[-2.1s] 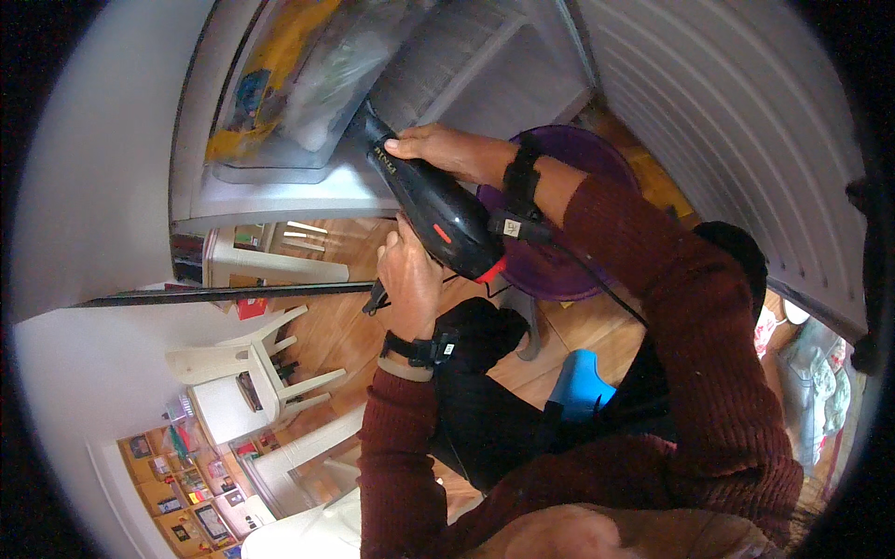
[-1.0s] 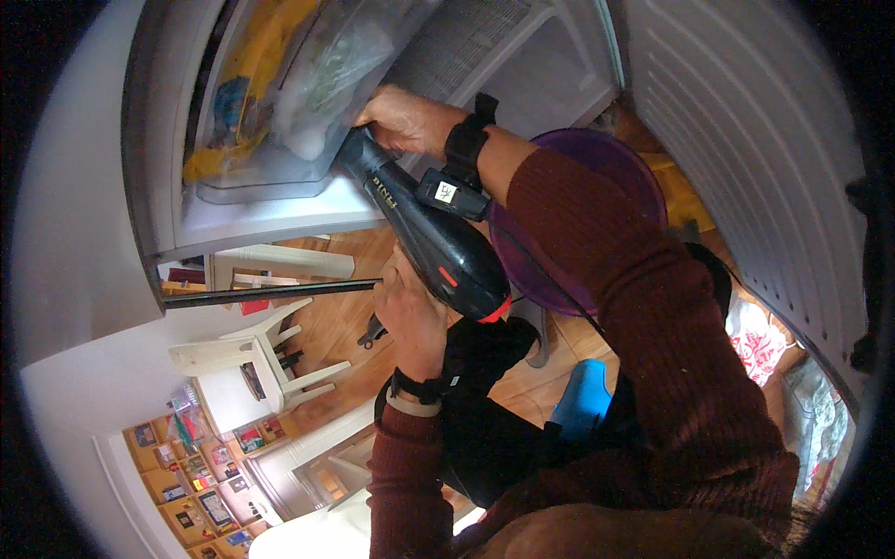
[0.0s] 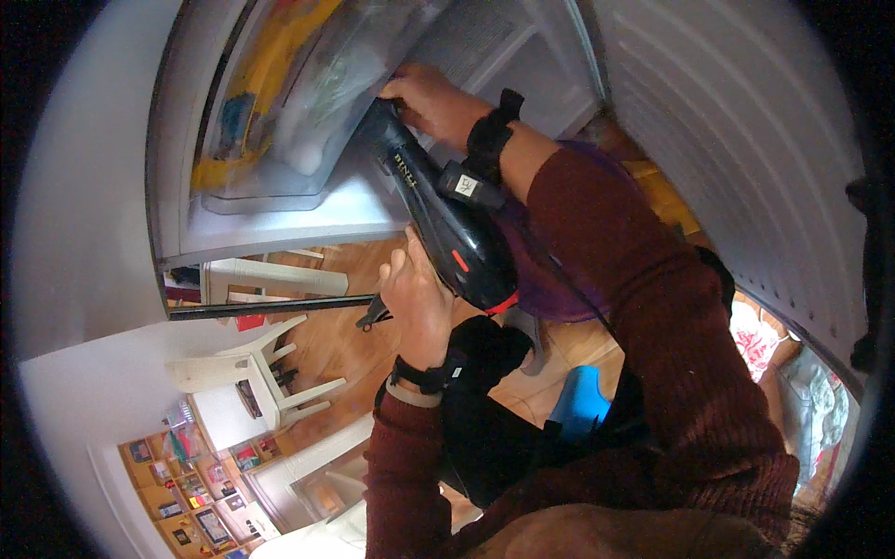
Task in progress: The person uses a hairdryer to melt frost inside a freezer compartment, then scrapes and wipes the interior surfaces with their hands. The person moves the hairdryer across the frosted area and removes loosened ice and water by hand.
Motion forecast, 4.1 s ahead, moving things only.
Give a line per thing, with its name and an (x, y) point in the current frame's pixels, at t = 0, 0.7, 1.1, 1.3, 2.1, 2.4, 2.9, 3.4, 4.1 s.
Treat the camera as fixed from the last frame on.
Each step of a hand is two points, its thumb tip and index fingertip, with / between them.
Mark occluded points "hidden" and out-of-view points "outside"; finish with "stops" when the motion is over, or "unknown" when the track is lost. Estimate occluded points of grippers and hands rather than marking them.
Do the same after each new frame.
black and red hairdryer: (456, 229) (488, 179) (506, 158) (510, 156) (511, 157) (504, 169) (469, 215) (443, 256) (436, 265)
left hand: (437, 259)/(413, 221) (458, 214)/(443, 165) (473, 193)/(458, 140) (479, 190)/(462, 137) (478, 193)/(461, 139) (472, 203)/(454, 149) (449, 250)/(420, 207) (435, 288)/(398, 252) (432, 298)/(391, 264)
right hand: (377, 102)/(365, 89) (441, 24)/(429, 21) outside outside outside outside (407, 57)/(398, 57) (365, 119)/(349, 128) (351, 140)/(337, 143)

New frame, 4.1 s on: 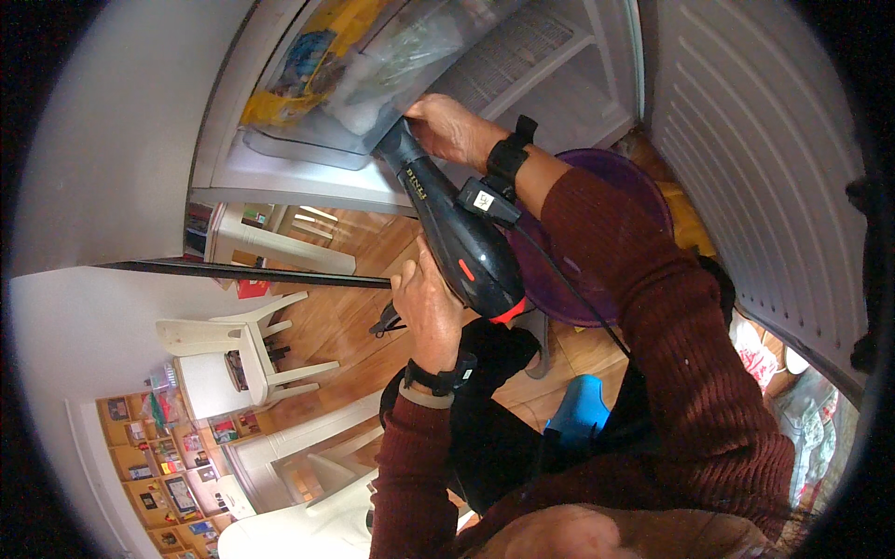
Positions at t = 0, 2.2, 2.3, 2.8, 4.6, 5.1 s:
black and red hairdryer: (460, 240) (527, 175) (528, 174) (533, 169) (508, 199) (506, 202)
left hand: (451, 274)/(416, 232) (505, 207)/(480, 157) (505, 205)/(481, 155) (508, 202)/(487, 147) (489, 223)/(462, 172) (489, 223)/(462, 177)
right hand: (394, 109)/(380, 110) (488, 17)/(475, 5) (488, 18)/(475, 7) (493, 19)/(484, 1) (489, 18)/(471, 4) (491, 13)/outside

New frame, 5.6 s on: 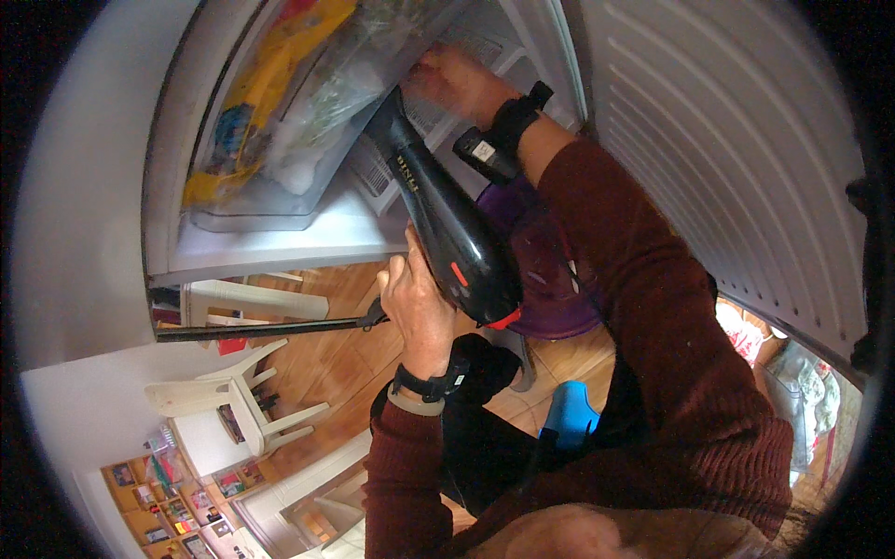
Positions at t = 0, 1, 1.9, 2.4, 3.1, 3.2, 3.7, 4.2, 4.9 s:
black and red hairdryer: (456, 239) (421, 284) (419, 286) (426, 280) (447, 262) (451, 255) (472, 220) (507, 189) (534, 163)
left hand: (443, 265)/(409, 223) (421, 313)/(374, 282) (421, 318)/(374, 285) (421, 313)/(376, 276) (421, 296)/(391, 255) (420, 286)/(392, 244) (439, 248)/(418, 203) (473, 237)/(452, 177) (474, 225)/(462, 192)
right hand: (410, 48)/(393, 42) (357, 151)/(341, 141) (351, 167)/(342, 155) (381, 151)/(381, 162) (391, 221)/(402, 208) (391, 214)/(405, 205) (414, 196)/(427, 170) (464, 154)/(470, 134) (493, 127)/(490, 108)

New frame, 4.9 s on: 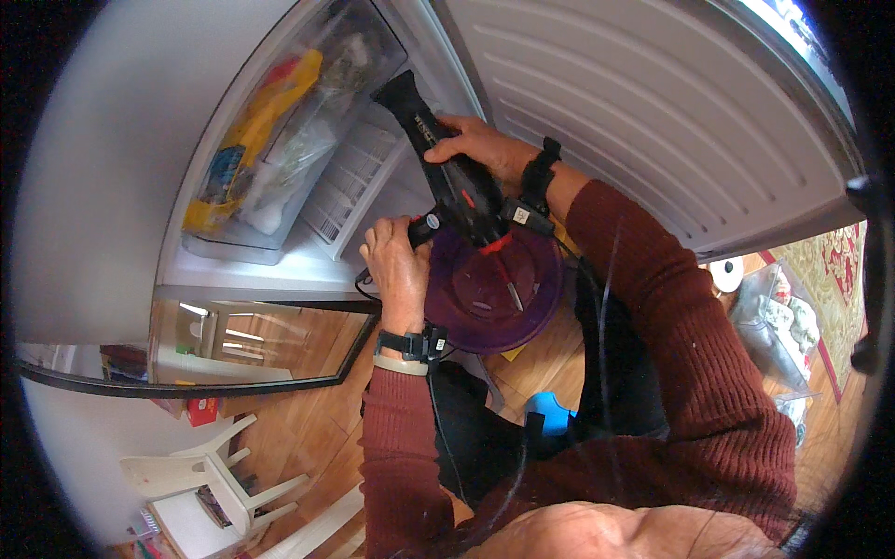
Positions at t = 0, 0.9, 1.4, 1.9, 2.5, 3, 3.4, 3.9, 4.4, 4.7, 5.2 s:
black and red hairdryer: (461, 184) (451, 235) (340, 272) (290, 317) (285, 286) (304, 228) (316, 206) (343, 155) (358, 137) (362, 139) (374, 144)
left hand: (421, 248)/(408, 219) (412, 298)/(385, 277) (304, 341)/(281, 330) (259, 381)/(230, 376) (258, 365)/(221, 351) (254, 328)/(220, 292) (257, 305)/(224, 269) (266, 255)/(240, 212) (276, 215)/(255, 177) (269, 210)/(254, 166) (268, 210)/(271, 163)
right hand: (428, 156)/(424, 147) (403, 204)/(404, 187) (248, 239)/(275, 225) (199, 257)/(237, 264) (205, 208)/(241, 232) (237, 130)/(266, 175) (251, 108)/(276, 147) (292, 59)/(296, 99) (324, 40)/(319, 77) (332, 46)/(326, 80) (363, 59)/(340, 91)

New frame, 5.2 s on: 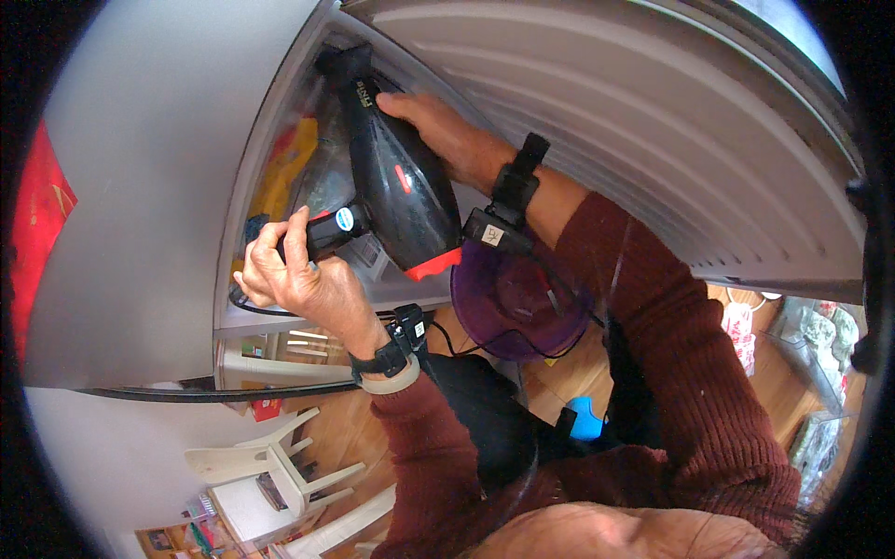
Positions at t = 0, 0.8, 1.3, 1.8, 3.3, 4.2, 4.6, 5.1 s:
black and red hairdryer: (400, 177) (434, 205) (401, 228) (375, 295) (345, 391) (325, 395) (328, 393) (330, 387)
left hand: (311, 247)/(306, 209) (346, 254)/(339, 227) (343, 290)/(324, 278) (341, 353)/(322, 346) (453, 361)/(430, 349) (456, 376)/(442, 358) (449, 371)/(429, 351) (451, 369)/(431, 350)
right hand: (375, 96)/(362, 127) (422, 130)/(406, 157) (349, 154)/(351, 169) (296, 240)/(307, 244) (278, 331)/(298, 334) (296, 339)/(307, 345) (298, 336)/(313, 336) (300, 333)/(318, 329)

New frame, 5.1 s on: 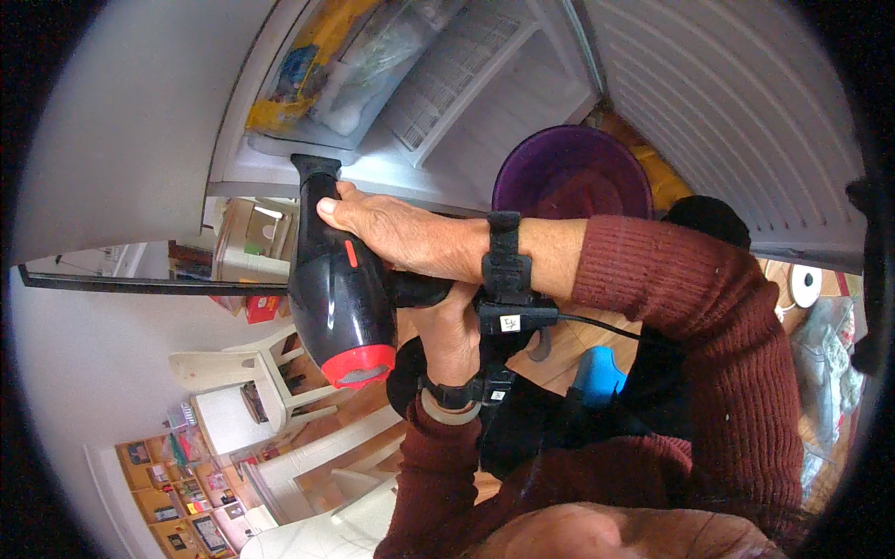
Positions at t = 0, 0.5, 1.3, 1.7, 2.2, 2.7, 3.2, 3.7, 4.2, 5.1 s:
black and red hairdryer: (338, 275) (383, 240) (492, 116) (483, 72) (496, 35) (524, 40) (496, 70) (510, 66) (567, 66) (571, 85)
left hand: (477, 277)/(458, 252) (466, 273)/(452, 258) (441, 181)/(438, 161) (436, 136)/(428, 122) (499, 87)/(479, 65) (517, 104)/(484, 74) (500, 123)/(464, 91) (498, 134)/(471, 106) (506, 158)/(489, 121) (499, 176)/(506, 132)
right hand: (319, 201)/(335, 211) (375, 168)/(378, 198) (515, 55)/(486, 90) (515, 6)/(470, 36) outside outside/(505, 14) (534, 16)/(484, 40) (557, 19)/(507, 39) (599, 39)/(548, 52) (604, 55)/(550, 58)

